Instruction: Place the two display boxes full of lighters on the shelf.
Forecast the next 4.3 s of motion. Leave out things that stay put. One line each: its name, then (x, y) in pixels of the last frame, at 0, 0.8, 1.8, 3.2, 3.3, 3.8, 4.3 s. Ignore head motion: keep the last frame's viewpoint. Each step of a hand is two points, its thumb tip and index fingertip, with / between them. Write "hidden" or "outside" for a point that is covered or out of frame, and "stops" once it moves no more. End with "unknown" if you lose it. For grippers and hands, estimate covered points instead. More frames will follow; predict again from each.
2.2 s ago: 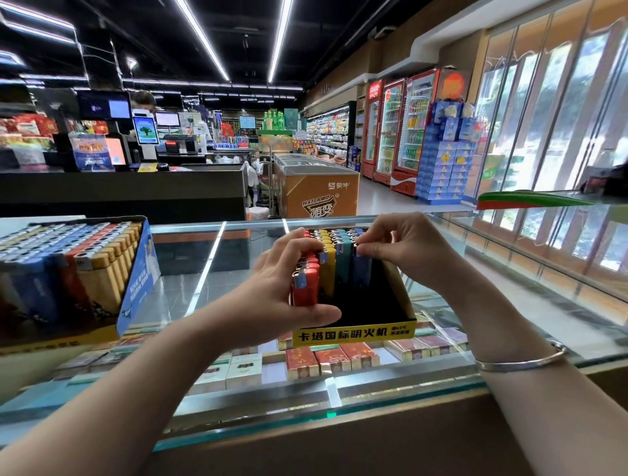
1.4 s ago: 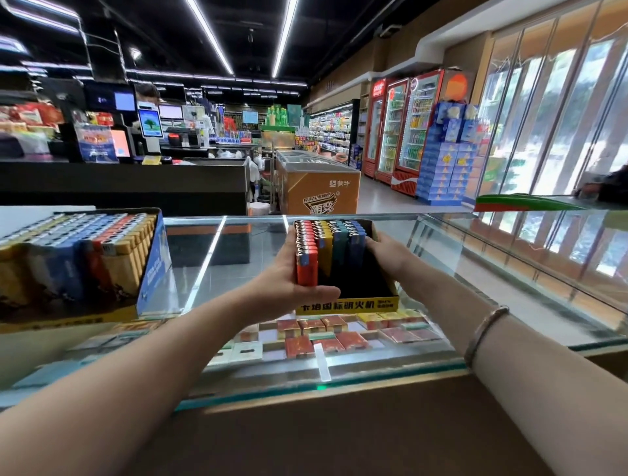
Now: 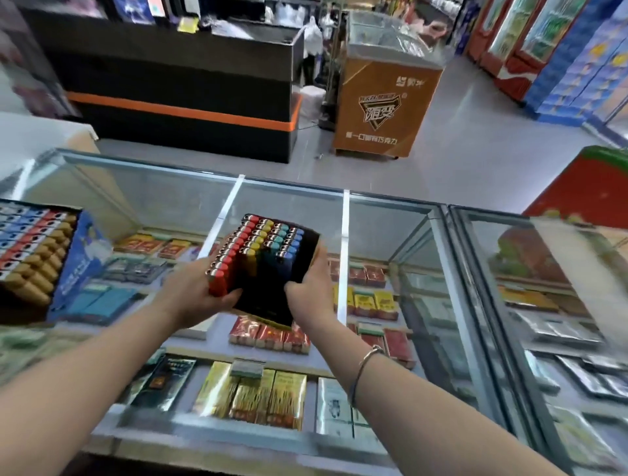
yellow and black lighter display box: (267, 269) (275, 264) outside hidden hidden hidden hidden
left hand: (241, 291)/(229, 267) (249, 289)/(257, 259) outside unknown
right hand: (288, 289)/(302, 245) (307, 285)/(315, 248) outside unknown

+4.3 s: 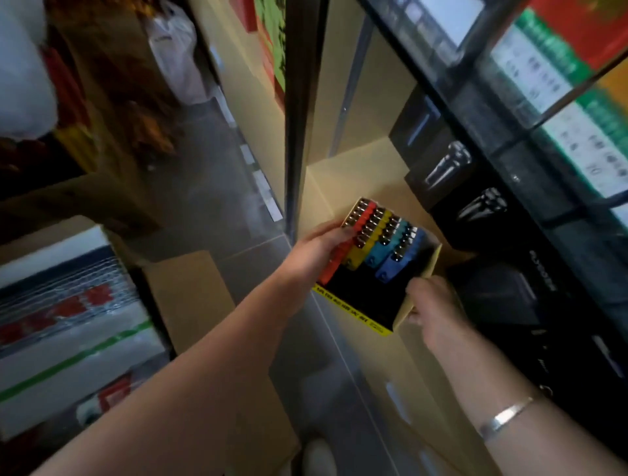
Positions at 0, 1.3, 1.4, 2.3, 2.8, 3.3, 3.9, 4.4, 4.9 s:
yellow and black lighter display box: (378, 265) (370, 161) (370, 161) (375, 164) (375, 164) hidden hidden hidden hidden
left hand: (355, 232)/(363, 226) (340, 172)/(354, 168) (342, 170)/(356, 167) (249, 372)/(256, 359) outside unknown
right hand: (408, 289)/(401, 273) (378, 212)/(392, 184) (374, 210)/(393, 179) (344, 357)/(321, 344) outside outside unknown

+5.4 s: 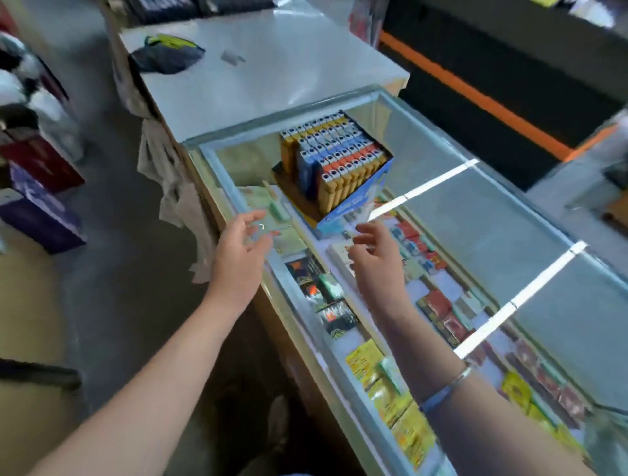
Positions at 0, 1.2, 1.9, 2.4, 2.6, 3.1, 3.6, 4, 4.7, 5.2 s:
blue-sided lighter display box: (332, 172) (350, 186) (418, 264) (493, 336) (551, 354) outside hidden hidden hidden hidden
left hand: (267, 232)/(269, 213) (321, 151)/(336, 159) (370, 219)/(401, 232) (459, 284)/(456, 288) (538, 304)/(503, 292) outside unknown
right hand: (353, 246)/(352, 225) (400, 180)/(380, 184) (474, 249)/(453, 244) (545, 322)/(537, 304) outside/(582, 324) outside unknown

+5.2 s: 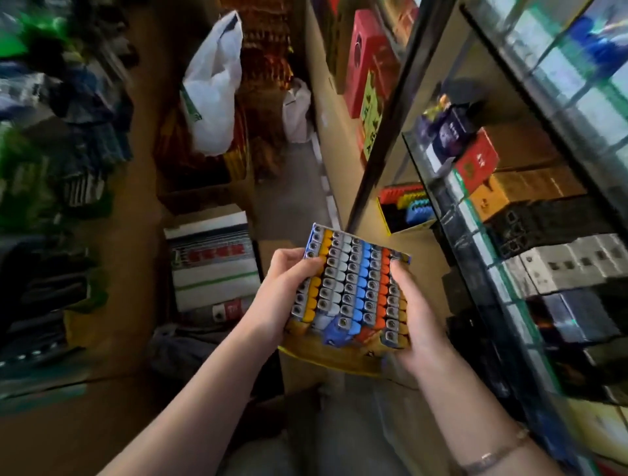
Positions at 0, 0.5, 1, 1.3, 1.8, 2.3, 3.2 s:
blue-sided lighter display box: (348, 296) (380, 275) (406, 271) (404, 270) (410, 260) (417, 248) (425, 247)
left hand: (322, 259)/(313, 253) (371, 245)/(367, 245) (403, 247)/(405, 243) (395, 242)/(392, 241) (384, 261)/(391, 251) (395, 253)/(399, 241) (401, 258)/(402, 245)
right hand: (387, 263)/(364, 268) (403, 260)/(392, 263) (426, 271)/(424, 276) (428, 272)/(430, 275) (422, 260)/(418, 269) (421, 254)/(423, 263) (434, 255)/(436, 264)

